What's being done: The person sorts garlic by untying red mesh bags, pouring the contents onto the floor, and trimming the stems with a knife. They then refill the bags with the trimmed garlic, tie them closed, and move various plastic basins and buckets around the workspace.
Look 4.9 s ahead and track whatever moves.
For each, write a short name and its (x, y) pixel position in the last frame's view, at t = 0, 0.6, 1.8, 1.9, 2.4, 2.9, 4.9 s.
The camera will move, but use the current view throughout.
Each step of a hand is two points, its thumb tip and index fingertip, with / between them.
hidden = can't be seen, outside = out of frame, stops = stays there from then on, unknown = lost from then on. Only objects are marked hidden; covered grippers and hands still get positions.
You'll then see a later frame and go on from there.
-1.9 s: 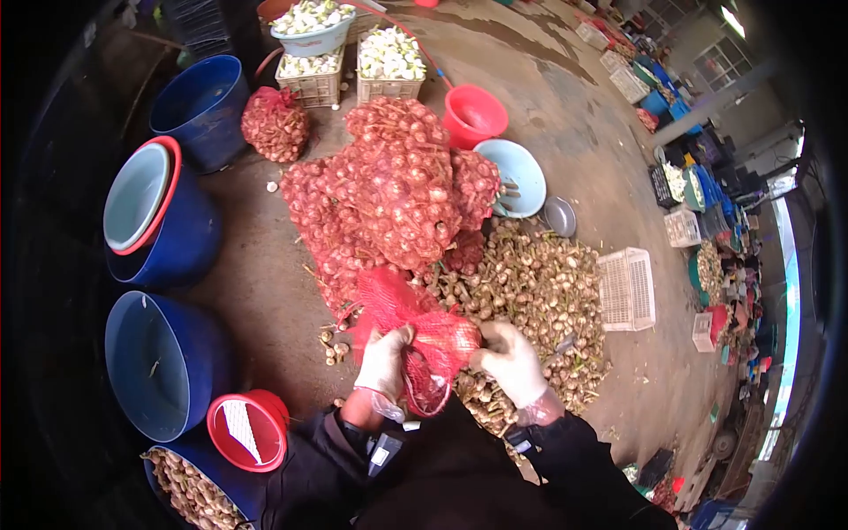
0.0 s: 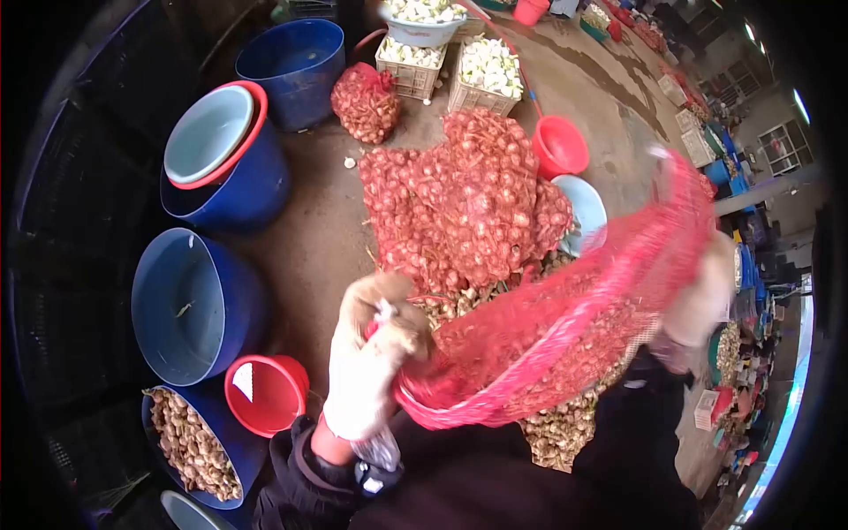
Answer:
empty red mesh bag: (556, 331) (306, 187) (296, 130) (295, 138) (340, 218) (349, 174) (349, 159)
left hand: (413, 325)/(406, 283) (293, 174)/(310, 178) (294, 134)/(302, 137) (292, 143)/(300, 145) (335, 159)/(337, 152) (328, 186)/(329, 183) (299, 173)/(302, 172)
right hand: (682, 250)/(683, 228) (394, 204)/(393, 215) (291, 123)/(301, 124) (297, 130)/(302, 134) (351, 216)/(354, 216) (343, 177)/(348, 170) (344, 166)/(346, 159)

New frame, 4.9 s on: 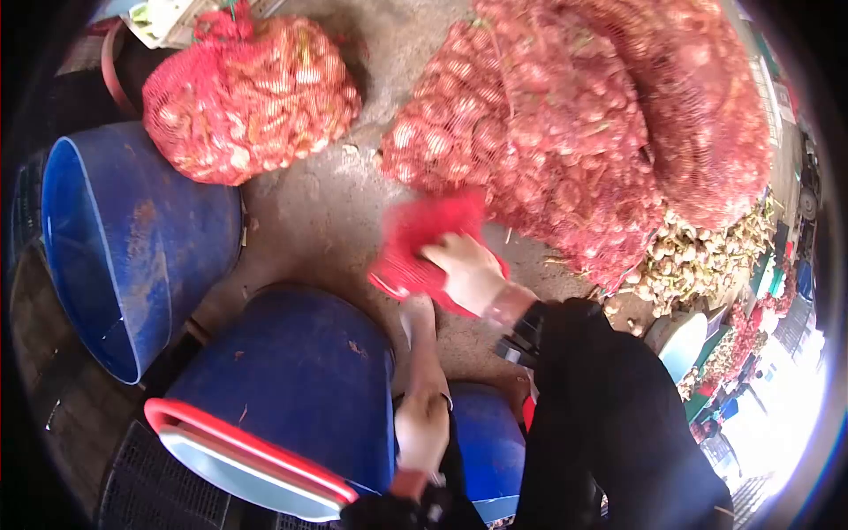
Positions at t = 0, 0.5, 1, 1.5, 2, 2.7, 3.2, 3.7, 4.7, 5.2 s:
empty red mesh bag: (424, 245) (470, 238) (502, 289) (553, 284) (594, 406) (402, 365) (681, 311) (606, 350) (674, 473) (644, 462)
left hand: (432, 400)/(430, 391) (456, 436)/(454, 425) (460, 463)/(462, 455) (442, 459)/(442, 449) (600, 423)/(605, 415) (626, 368)/(622, 367) (639, 362)/(637, 362) (641, 372)/(641, 369) (681, 466)/(673, 461) (668, 428)/(669, 418)
right hand: (442, 272)/(424, 255) (491, 263)/(492, 262) (492, 320)/(488, 305) (575, 302)/(577, 303) (590, 425)/(591, 417) (398, 367)/(400, 358) (678, 302)/(685, 301) (601, 364)/(600, 362) (678, 463)/(680, 453) (643, 467)/(637, 462)

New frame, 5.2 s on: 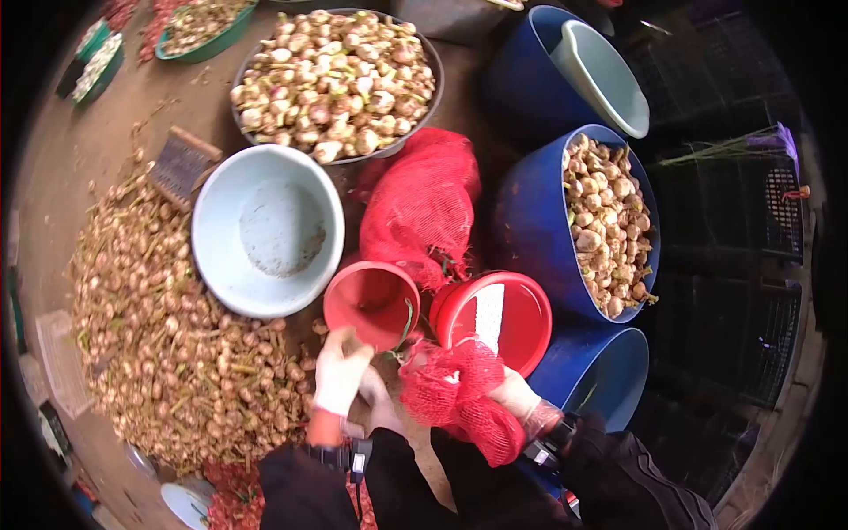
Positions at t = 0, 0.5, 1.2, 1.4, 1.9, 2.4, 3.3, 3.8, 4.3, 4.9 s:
empty red mesh bag: (457, 395) (512, 371) (733, 318) (792, 334) hidden hidden hidden hidden hidden hidden
stuffed bundle of red mesh bags: (421, 205) (424, 201) (561, 164) (573, 191) (408, 520) outside outside (180, 515) (185, 488) (185, 488)
dull red empty bucket: (371, 305) (371, 305) (371, 305) (371, 305) (371, 305) (371, 305) (371, 305) (371, 305) (371, 305) (383, 292)
left hand: (367, 348)/(351, 329) (412, 244)/(409, 250) (686, 146)/(659, 99) unknown
right hand: (469, 392)/(467, 369) (528, 363)/(519, 350) (742, 306)/(692, 270) (771, 342)/(726, 282) outside outside outside outside unknown

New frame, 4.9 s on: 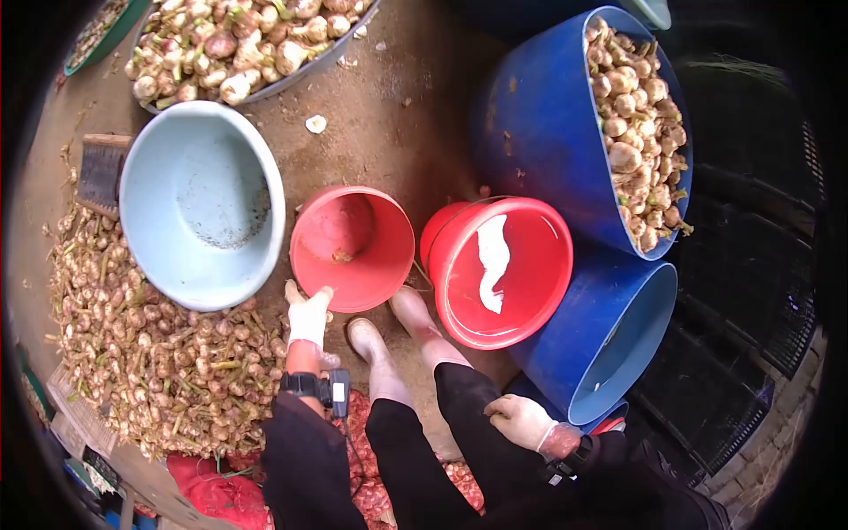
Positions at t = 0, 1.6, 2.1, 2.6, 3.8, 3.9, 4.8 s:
bright red bucket with handle: (498, 270) (512, 277) hidden hidden (500, 426) (507, 428) (479, 436)
dull red empty bucket: (351, 248) (316, 488) hidden hidden outside outside (299, 462)
left hand: (322, 293)/(290, 281) outside/(296, 523) unknown
right hand: (493, 419)/(488, 415) (506, 332)/(501, 336) unknown

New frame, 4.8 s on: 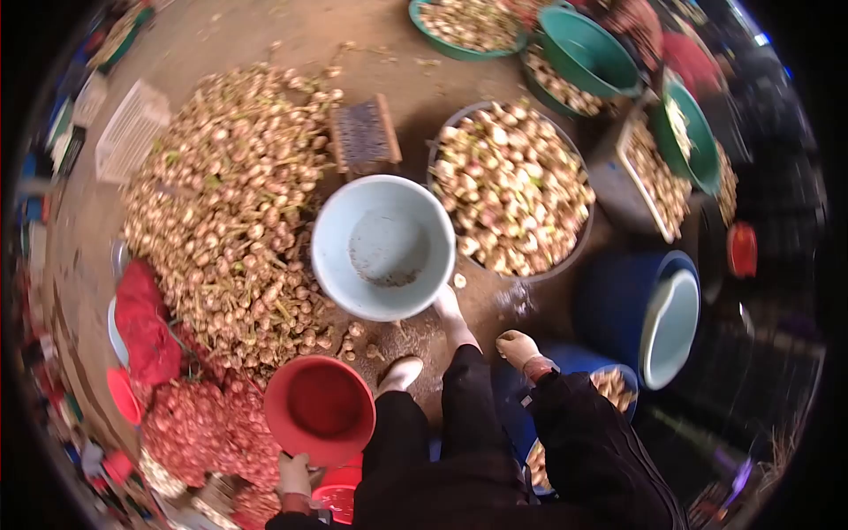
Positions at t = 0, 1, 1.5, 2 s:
dull red empty bucket: (319, 409) (365, 454) (389, 485) (433, 483)
large pale blue basin: (383, 248) (372, 240) (295, 369) (301, 510)
left hand: (305, 457)/(298, 445) (389, 486)/(388, 480) (414, 510)/(410, 505) (461, 501)/(462, 498)
right hand: (496, 341)/(494, 342) (433, 255)/(431, 249) (320, 355)/(325, 352) (295, 506)/(300, 500)

